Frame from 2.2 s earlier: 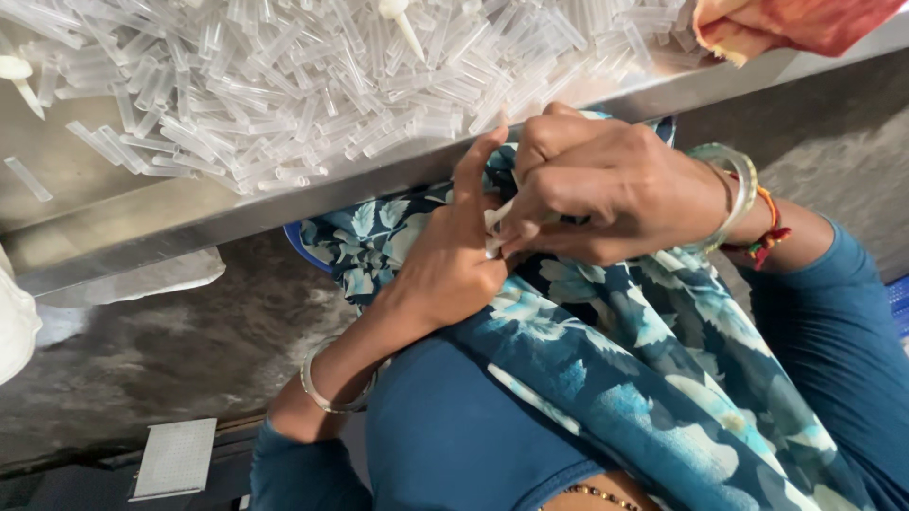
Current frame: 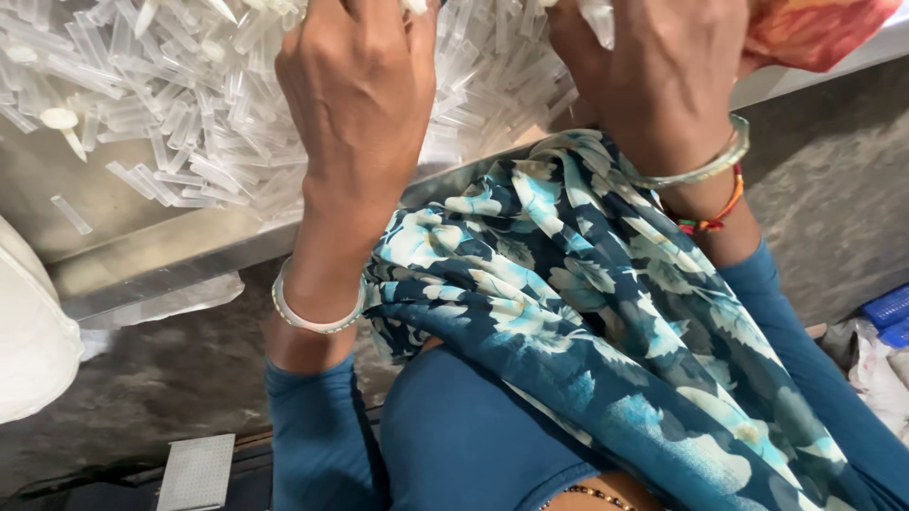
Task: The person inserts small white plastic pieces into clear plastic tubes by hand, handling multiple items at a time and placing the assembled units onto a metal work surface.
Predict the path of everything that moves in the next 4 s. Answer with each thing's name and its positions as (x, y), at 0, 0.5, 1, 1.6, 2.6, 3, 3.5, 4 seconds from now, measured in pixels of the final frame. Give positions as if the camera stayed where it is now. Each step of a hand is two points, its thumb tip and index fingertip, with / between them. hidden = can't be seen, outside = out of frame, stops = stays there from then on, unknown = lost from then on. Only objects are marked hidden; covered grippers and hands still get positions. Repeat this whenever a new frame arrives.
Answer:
bunch of white plastic applicator pieces: (413, 6) (477, 25) outside outside outside (491, 128) (506, 237) (482, 230)
left hand: (419, 0)/outside (542, 51)/(500, 10) outside outside outside (544, 177)/(523, 74) (539, 283)/(536, 205) (520, 260)/(493, 193)

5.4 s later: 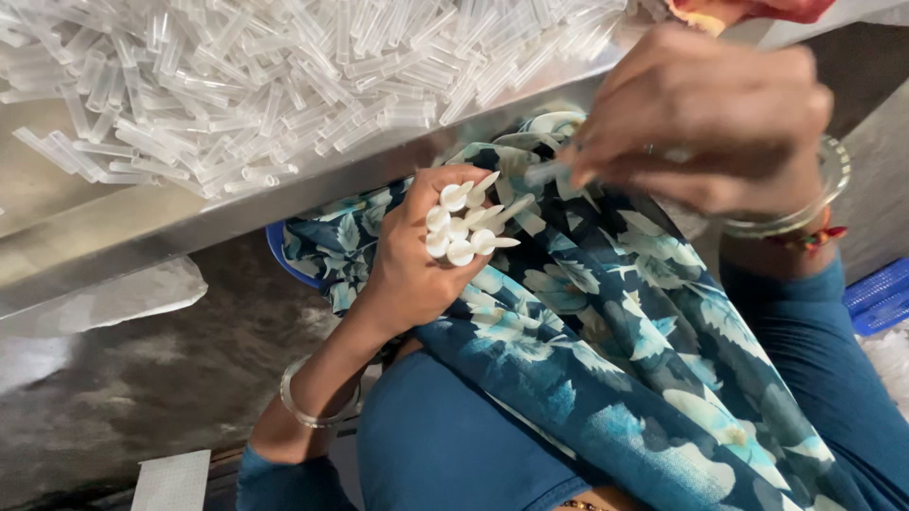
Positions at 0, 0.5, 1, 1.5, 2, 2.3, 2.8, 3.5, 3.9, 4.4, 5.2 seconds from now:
bunch of white plastic applicator pieces: (467, 223) (478, 229) (472, 225) (488, 235) (469, 224) (465, 223) (492, 236) (475, 217) (479, 218) (499, 227) (463, 201)
clear plastic tube: (545, 173) (506, 220) hidden hidden hidden hidden hidden hidden hidden hidden hidden
clear plastic tube: hidden hidden hidden hidden hidden hidden hidden hidden (499, 181) (494, 206) hidden
left hand: (494, 239)/(479, 177) (492, 246)/(486, 181) (497, 243)/(481, 181) (502, 256)/(487, 165) (498, 249)/(461, 130) (494, 246)/(455, 130) (490, 257)/(476, 139) (497, 245)/(460, 126) (496, 246)/(457, 118) (484, 242)/(454, 119) (493, 235)/(410, 101)
right hand: (621, 178)/(623, 165) (527, 235)/(523, 208) (593, 38)/(580, 22) (553, 211)/(534, 195) (549, 31)/(530, 28) (541, 40)/(510, 16) (530, 211)/(516, 186) (531, 42)/(520, 16) (547, 164)/(533, 151) (519, 211)/(507, 189) (546, 64)/(517, 60)

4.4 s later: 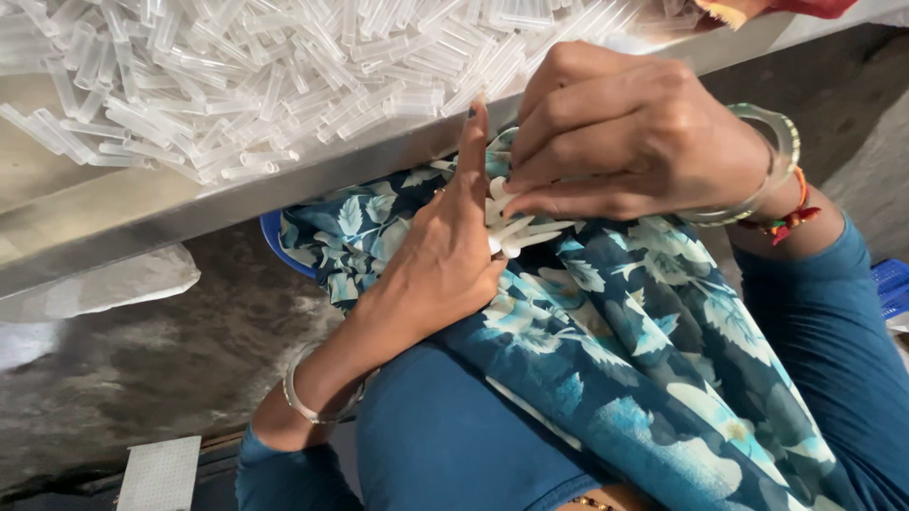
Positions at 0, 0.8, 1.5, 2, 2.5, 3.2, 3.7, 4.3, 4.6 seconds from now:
bunch of white plastic applicator pieces: (508, 223) (474, 196) (489, 213) (481, 192) (469, 195) (462, 193) (476, 195) (455, 188) (456, 186)
clear plastic tube: hidden hidden hidden hidden hidden (529, 176) (509, 203) (498, 186) (500, 183)
left hand: (492, 238)/(468, 112) (502, 231)/(424, 94) (500, 233)/(442, 103) (505, 225)/(430, 99) (497, 222)/(418, 98) (494, 227)/(412, 94) (499, 218)/(423, 104) (494, 210)/(412, 101) (492, 209)/(409, 101)
right hand: (531, 205)/(520, 183) (562, 59)/(533, 54) (531, 232)/(517, 202) (550, 29)/(551, 33) (587, 10)/(584, 17) (579, 171)/(570, 154) (524, 213)/(533, 183) (573, 26)/(548, 13) unknown

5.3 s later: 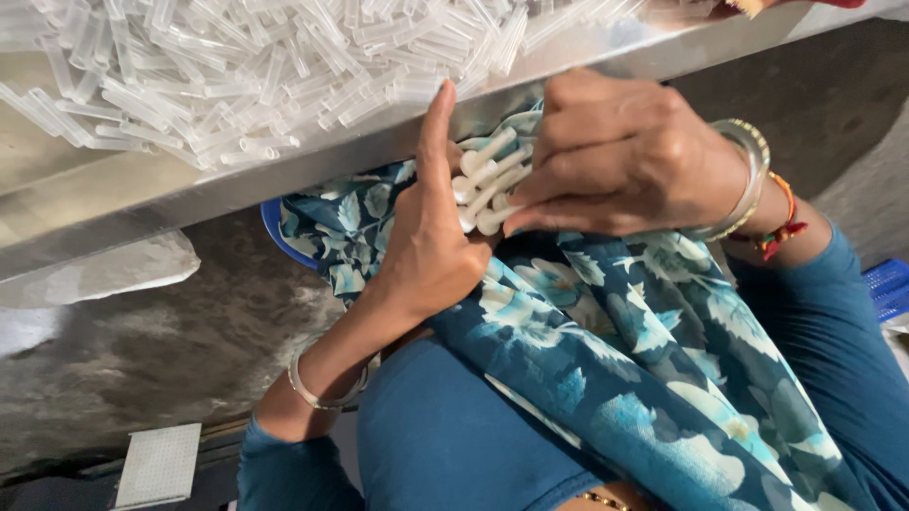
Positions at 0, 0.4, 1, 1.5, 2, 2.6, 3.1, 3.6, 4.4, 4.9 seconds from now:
bunch of white plastic applicator pieces: (489, 187) (472, 181) (479, 186) (503, 193) (394, 193) hidden hidden hidden hidden hidden
left hand: (495, 216)/(437, 89) (508, 208)/(425, 93) (504, 210)/(421, 87) (485, 221)/(439, 88) (451, 197)/(341, 82) outside (72, 54)/outside (112, 44)/outside (79, 48)/outside (68, 20)/outside
right hand: (526, 229)/(527, 194) (529, 149)/(524, 100) (558, 170)/(520, 150) (525, 203)/(568, 162) (644, 46)/(668, 9) (617, 73)/(608, 51) (508, 219)/(498, 193) (584, 186)/(569, 152) outside (622, 14)/outside

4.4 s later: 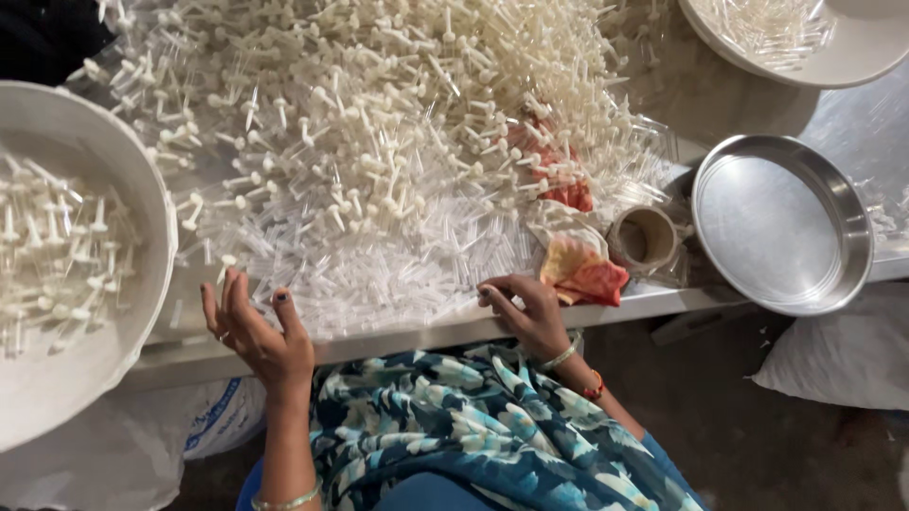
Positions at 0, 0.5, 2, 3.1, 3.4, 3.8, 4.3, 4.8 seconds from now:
left hand: (282, 294)/(242, 277) (290, 284)/(231, 269) (280, 279)/(232, 267) (251, 317)/(203, 305) (254, 315)/(205, 303) (260, 304)/(212, 294) (268, 298)/(215, 287) (262, 290)/(208, 284)
right hand: (488, 293)/(483, 289) (480, 297)/(481, 289) (481, 279)/(484, 273) (472, 302)/(473, 295) (470, 302)/(472, 294) (472, 299)/(470, 292) (470, 305)/(470, 296) (471, 297)/(470, 290)

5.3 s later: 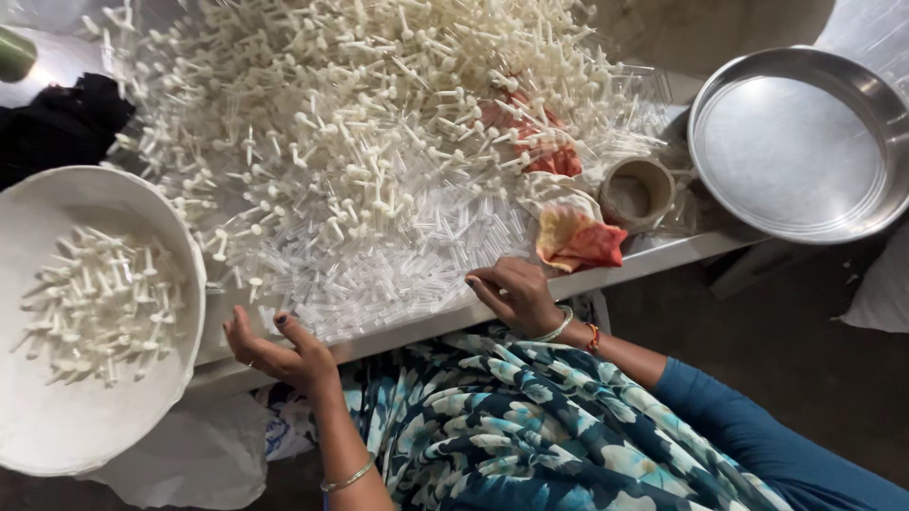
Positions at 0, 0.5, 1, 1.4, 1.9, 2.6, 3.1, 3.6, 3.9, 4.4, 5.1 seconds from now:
left hand: (279, 314)/(237, 311) (395, 364)/(359, 352) (411, 331)/(396, 320) (442, 416)/(426, 417) (290, 394)/(265, 388) (313, 355)/(301, 364) (328, 360)/(325, 382) (353, 391)/(356, 400) (343, 385)/(338, 395) (378, 405)/(352, 391) (363, 396)/(325, 381)
right hand: (472, 283)/(472, 276) (457, 395)/(438, 363) (430, 341)/(421, 322) (491, 401)/(476, 381) (400, 396)/(371, 367) (362, 387)/(346, 341) (378, 390)/(369, 359) (251, 387)/(242, 369) (223, 399)/(234, 397) (292, 413)/(301, 403) (269, 401)/(299, 402)

